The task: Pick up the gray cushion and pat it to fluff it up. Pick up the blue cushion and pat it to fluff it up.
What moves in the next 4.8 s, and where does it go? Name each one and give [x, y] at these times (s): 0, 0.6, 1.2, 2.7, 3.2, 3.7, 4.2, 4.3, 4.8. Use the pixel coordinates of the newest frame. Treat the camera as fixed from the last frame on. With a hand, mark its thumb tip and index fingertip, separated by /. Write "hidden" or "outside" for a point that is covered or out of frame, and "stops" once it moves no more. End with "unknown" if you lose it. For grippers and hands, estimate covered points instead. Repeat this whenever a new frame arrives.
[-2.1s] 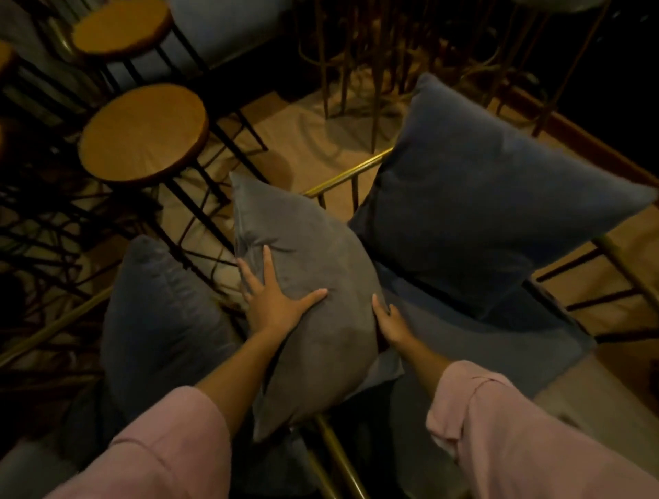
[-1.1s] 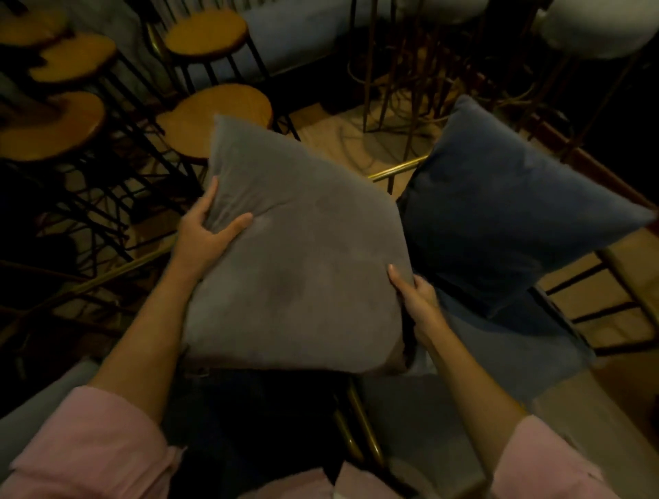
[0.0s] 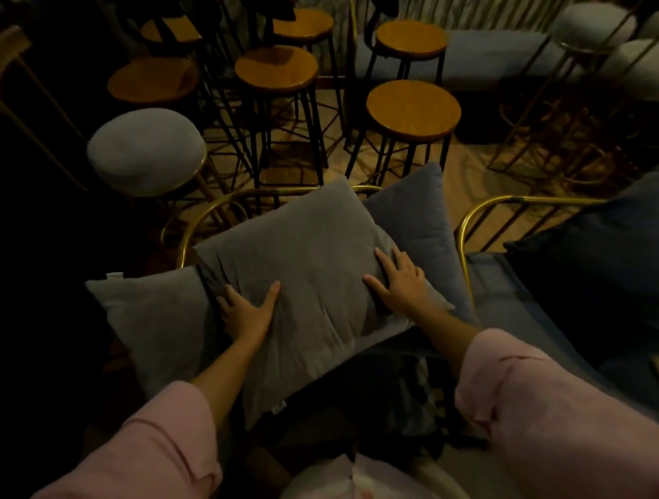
gray cushion: [314, 288] [312, 264] [312, 264] [312, 264] [312, 264] [312, 264] [311, 287] [309, 287] [343, 240]
blue cushion: [597, 268] [597, 268] [620, 274] [586, 360] [590, 352] stops
left hand: [277, 283]/[227, 284] [510, 251]/[502, 232] [628, 238]/[586, 238] [573, 358]/[526, 342] [582, 343]/[539, 328] [382, 344]/[341, 348] [257, 294]/[238, 322] [261, 289]/[239, 317] [246, 235]/[267, 243]
right hand: [366, 274]/[378, 247] [643, 312]/outside outside outside [640, 341]/[637, 320] [494, 297]/[483, 274] [367, 237]/[375, 246] [359, 236]/[368, 236] [457, 188]/[432, 197]

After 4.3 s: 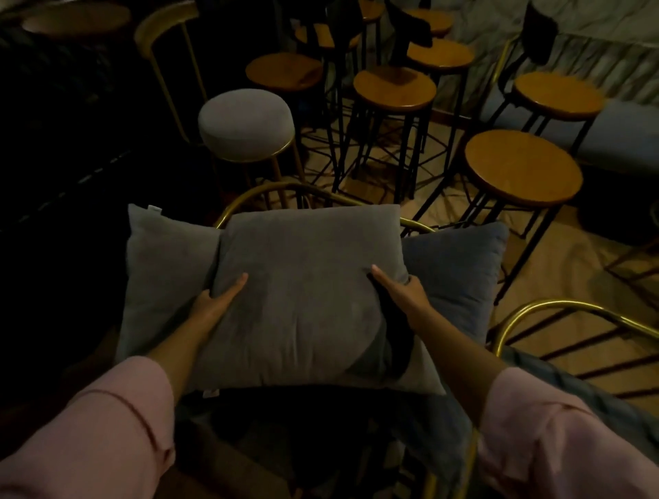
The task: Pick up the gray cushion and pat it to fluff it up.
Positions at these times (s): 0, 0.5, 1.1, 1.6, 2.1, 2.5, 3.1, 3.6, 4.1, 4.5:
gray cushion: [309, 298] [352, 264] outside outside [650, 370] outside stops
blue-gray cushion: [455, 288] [455, 288] [455, 288] [455, 288] [455, 288] [455, 288] [411, 318] [410, 326] [421, 372] outside
left hand: [249, 274]/[227, 292] [227, 209]/[261, 229] outside/[635, 241] outside [653, 365]/[604, 330] [458, 330]/[448, 316] [343, 316]/[332, 323] [351, 296]/[361, 308] [361, 311]/[365, 325] outside/[554, 441]
right hand: [370, 268]/[388, 274] [491, 257]/[469, 259] outside outside outside [587, 392]/[577, 388] [430, 321]/[491, 321] [439, 326]/[491, 319] [553, 431]/[574, 399] outside

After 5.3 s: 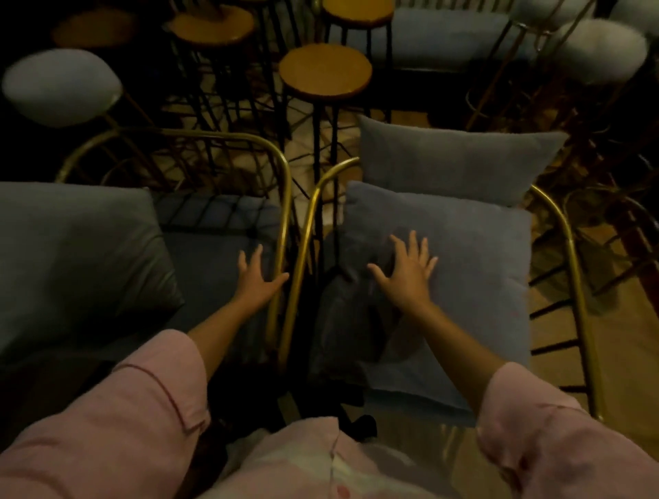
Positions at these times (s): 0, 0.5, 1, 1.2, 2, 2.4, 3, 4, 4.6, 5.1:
blue-gray cushion: [438, 293] [438, 293] [438, 293] [438, 293] [438, 293] [438, 293] [438, 293] [338, 247] [192, 148] [197, 163]
gray cushion: [77, 262] [77, 262] [66, 260] [72, 264] [165, 274] [159, 270] [151, 269] stops
left hand: [282, 276]/[254, 246] [57, 264]/[17, 254] [34, 245]/outside [33, 248]/outside [121, 262]/[100, 239] [128, 267]/[98, 265] [322, 270]/[308, 251] [247, 171]/[246, 189] [54, 83]/[71, 108] [86, 106]/[103, 138]
right hand: [366, 265]/[388, 235] [181, 263]/[209, 236] [127, 241]/[166, 242] [117, 227]/[162, 239] [191, 257]/[228, 275] [201, 260]/[231, 259] [433, 275]/[467, 280] [409, 209]/[394, 224] [200, 112]/[235, 125] [186, 117]/[226, 131]

